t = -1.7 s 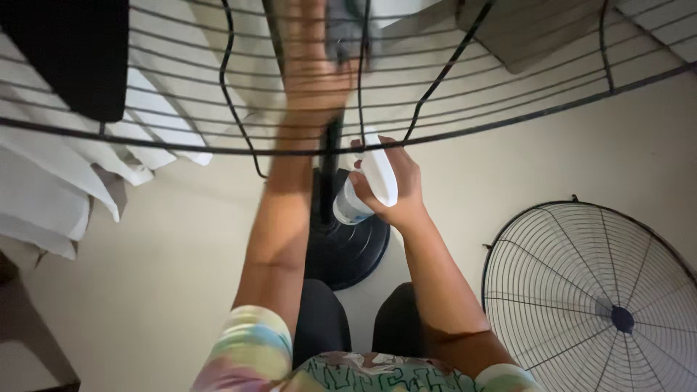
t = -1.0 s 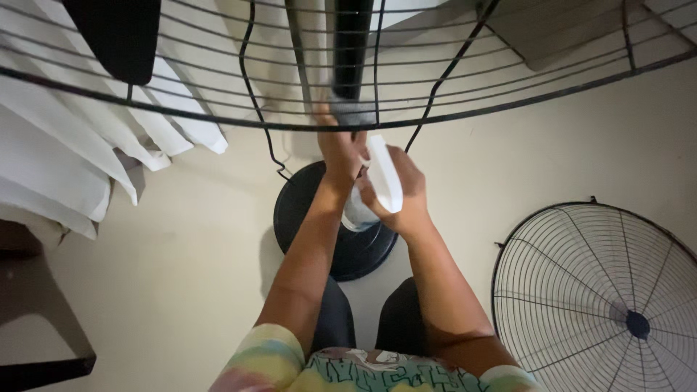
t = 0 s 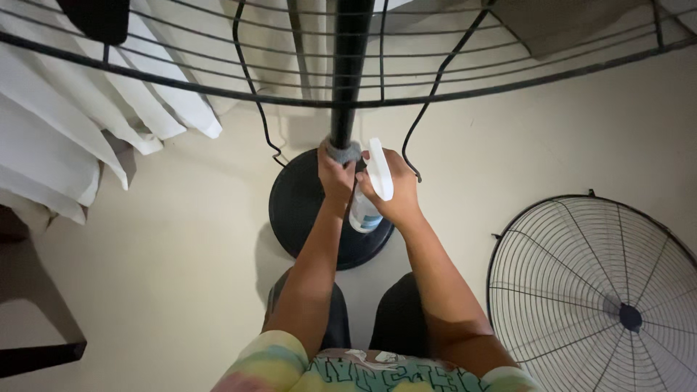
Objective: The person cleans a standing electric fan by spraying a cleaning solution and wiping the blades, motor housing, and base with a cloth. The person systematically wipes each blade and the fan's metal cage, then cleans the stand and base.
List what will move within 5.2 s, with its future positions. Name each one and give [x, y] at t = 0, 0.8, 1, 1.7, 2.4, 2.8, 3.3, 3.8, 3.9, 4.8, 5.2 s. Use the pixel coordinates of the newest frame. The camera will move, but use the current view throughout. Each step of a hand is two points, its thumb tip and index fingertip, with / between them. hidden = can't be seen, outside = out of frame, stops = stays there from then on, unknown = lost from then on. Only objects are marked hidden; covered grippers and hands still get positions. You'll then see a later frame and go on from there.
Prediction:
clear spray bottle with white trigger: [370, 196] [359, 208] [361, 210] [357, 208] [355, 222] [366, 226] [363, 238] [375, 245] [376, 246] [369, 245] [357, 244]
gray cleaning cloth: [342, 152] [339, 192] [340, 204] [336, 202] [327, 221] [333, 239] [327, 224] [322, 225] [312, 224] [337, 231] [312, 227]
left hand: [353, 157]/[325, 139] [345, 191]/[330, 179] [346, 200]/[331, 181] [335, 201]/[323, 181] [335, 225]/[331, 215] [356, 248]/[352, 231] [348, 231]/[343, 216] [336, 223]/[330, 208] [329, 222]/[318, 208] [359, 247]/[357, 240] [340, 235]/[333, 221]
right hand: [361, 176]/[367, 154] [350, 196]/[354, 176] [350, 200]/[354, 179] [345, 199]/[350, 178] [341, 215]/[340, 194] [350, 221]/[348, 200] [345, 228]/[345, 208] [351, 232]/[358, 223] [351, 231]/[361, 222] [344, 240]/[346, 230] [334, 235]/[335, 224]

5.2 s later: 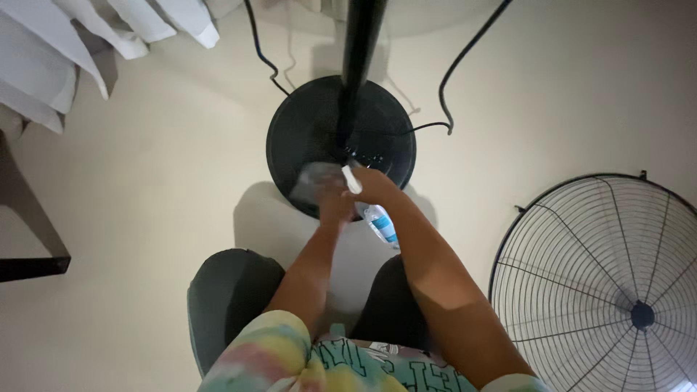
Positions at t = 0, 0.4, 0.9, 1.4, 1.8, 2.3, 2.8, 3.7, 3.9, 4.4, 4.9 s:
clear spray bottle with white trigger: [370, 211] [385, 209] [391, 211] [390, 208] [401, 209] [401, 195] [399, 191] [406, 189] stops
gray cleaning cloth: [319, 183] [325, 171] [371, 164] [359, 160] [356, 177] [371, 158] [379, 147] [385, 138] [378, 129] [381, 141] [358, 132]
left hand: [350, 195]/[344, 178] [362, 182]/[354, 159] [384, 180]/[383, 157] [381, 194]/[382, 173] [377, 198]/[381, 180] [394, 176]/[392, 154] [402, 168]/[405, 153] [404, 155]/[406, 139] [398, 140]/[399, 127] [396, 168]/[399, 146] [376, 155]/[373, 133]
right hand: [345, 199]/[347, 184] [359, 195]/[359, 180] [365, 196]/[366, 171] [368, 190]/[370, 172] [377, 186]/[388, 162] [383, 174]/[393, 150] [380, 175]/[383, 154] [386, 170]/[390, 152] [387, 170]/[392, 158] [381, 172]/[383, 152] [384, 167]/[388, 145]

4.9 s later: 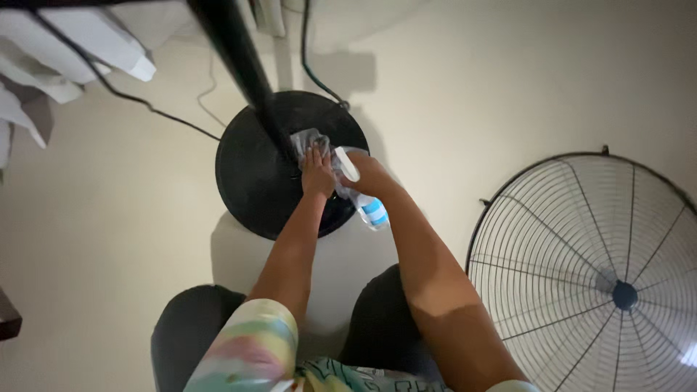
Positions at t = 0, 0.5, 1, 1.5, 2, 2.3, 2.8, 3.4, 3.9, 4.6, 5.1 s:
clear spray bottle with white trigger: [363, 197] [356, 200] [351, 202] [342, 206] [340, 210] [323, 217] [321, 215] [318, 219] [321, 223] [322, 216] [319, 214]
gray cleaning cloth: [311, 146] [314, 162] [311, 190] [285, 204] [297, 203] [271, 200] [266, 192] [265, 173] [267, 163] [258, 154] [257, 158]
left hand: [333, 167]/[327, 144] [336, 179]/[330, 161] [327, 208]/[320, 186] [311, 214]/[296, 196] [323, 218]/[320, 194] [300, 205]/[289, 188] [302, 195]/[286, 176] [297, 174]/[290, 155] [291, 169]/[293, 149] [281, 161]/[277, 142] [285, 161]/[278, 143]
right hand: [338, 180]/[339, 156] [332, 184]/[334, 159] [328, 187]/[329, 162] [319, 193]/[319, 169] [316, 196]/[315, 174] [298, 203]/[298, 180] [295, 203]/[295, 179] [295, 208]/[294, 184] [297, 211]/[295, 188] [299, 204]/[297, 180] [295, 202]/[294, 179]

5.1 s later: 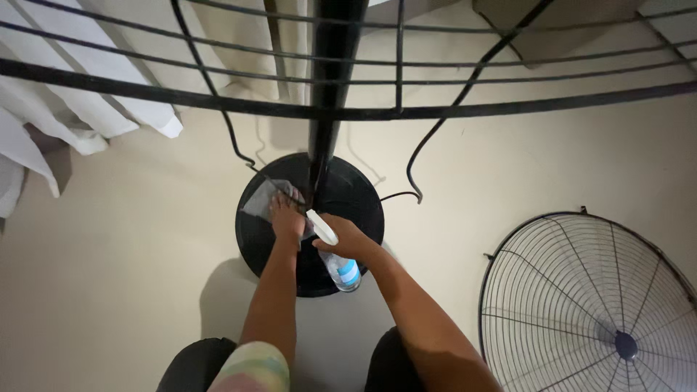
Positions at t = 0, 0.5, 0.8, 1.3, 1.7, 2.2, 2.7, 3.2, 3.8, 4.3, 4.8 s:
clear spray bottle with white trigger: [338, 257] [333, 256] [334, 256] [337, 253] [342, 252] [340, 256] [339, 259] [328, 244] [329, 239] [313, 228] [323, 227]
gray cleaning cloth: [272, 199] [269, 213] [275, 208] [283, 208] [272, 208] [286, 197] [285, 212] [291, 201] [310, 215] [299, 245] hidden
left hand: [300, 203]/[293, 187] [287, 217]/[277, 203] [304, 227]/[299, 210] [319, 230]/[306, 212] [313, 220]/[297, 198] [317, 207]/[308, 195] [310, 199]/[301, 194] [319, 203]/[307, 193] [314, 210]/[308, 198] [318, 195]/[321, 190] [328, 199]/[320, 187]
right hand: [315, 244]/[314, 221] [310, 243]/[309, 218] [308, 244]/[308, 220] [311, 240]/[311, 214] [318, 240]/[316, 218] [321, 245]/[320, 222] [316, 244]/[316, 224] [313, 235]/[312, 209] [310, 224]/[311, 199] [295, 214]/[300, 188] [297, 210]/[297, 186]

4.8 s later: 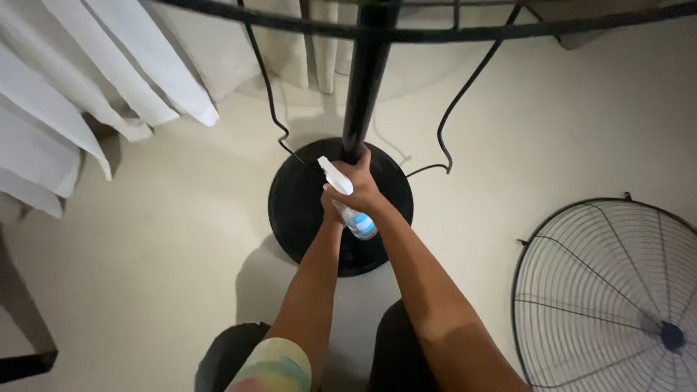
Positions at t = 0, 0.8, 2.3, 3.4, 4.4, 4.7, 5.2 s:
clear spray bottle with white trigger: [352, 207] [352, 211] [422, 205] [498, 200] [555, 201] [620, 195] [608, 202]
gray cleaning cloth: hidden hidden [385, 37] outside outside outside outside
left hand: [355, 182]/[348, 171] [339, 182]/[338, 179] [434, 43]/outside [500, 39]/outside [513, 33]/outside outside outside
right hand: [328, 190]/[328, 166] [332, 190]/[331, 173] [429, 182]/[443, 143] [510, 167]/[547, 120] [572, 162]/[623, 115] [642, 157]/[694, 119] [621, 164]/[660, 113]

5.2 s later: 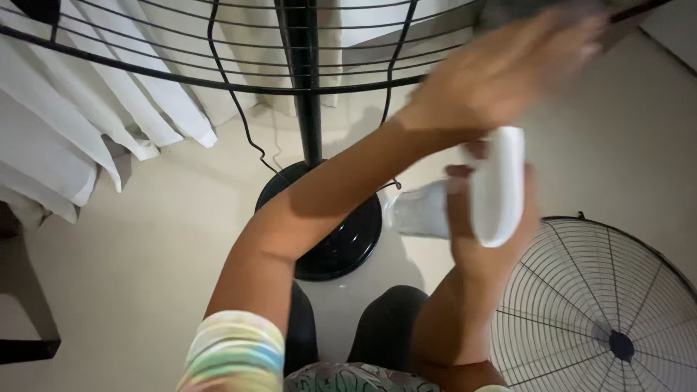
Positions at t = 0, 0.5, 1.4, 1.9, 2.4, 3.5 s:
clear spray bottle with white trigger: [453, 204] [393, 203] [292, 203] [284, 198] [271, 203] [184, 183]
gray cleaning cloth: [534, 11] [270, 64] [88, 22] [79, 30] [169, 45] [76, 9]
left hand: [539, 79]/[573, 42] [299, 91]/[315, 86] [113, 53]/outside [75, 44]/outside [207, 77]/[197, 47] [78, 35]/outside
right hand: [452, 179]/[483, 148] [390, 181]/[412, 143] [277, 183]/[277, 137] [267, 179]/[263, 135] [255, 180]/[250, 137] [145, 154]/[140, 108]

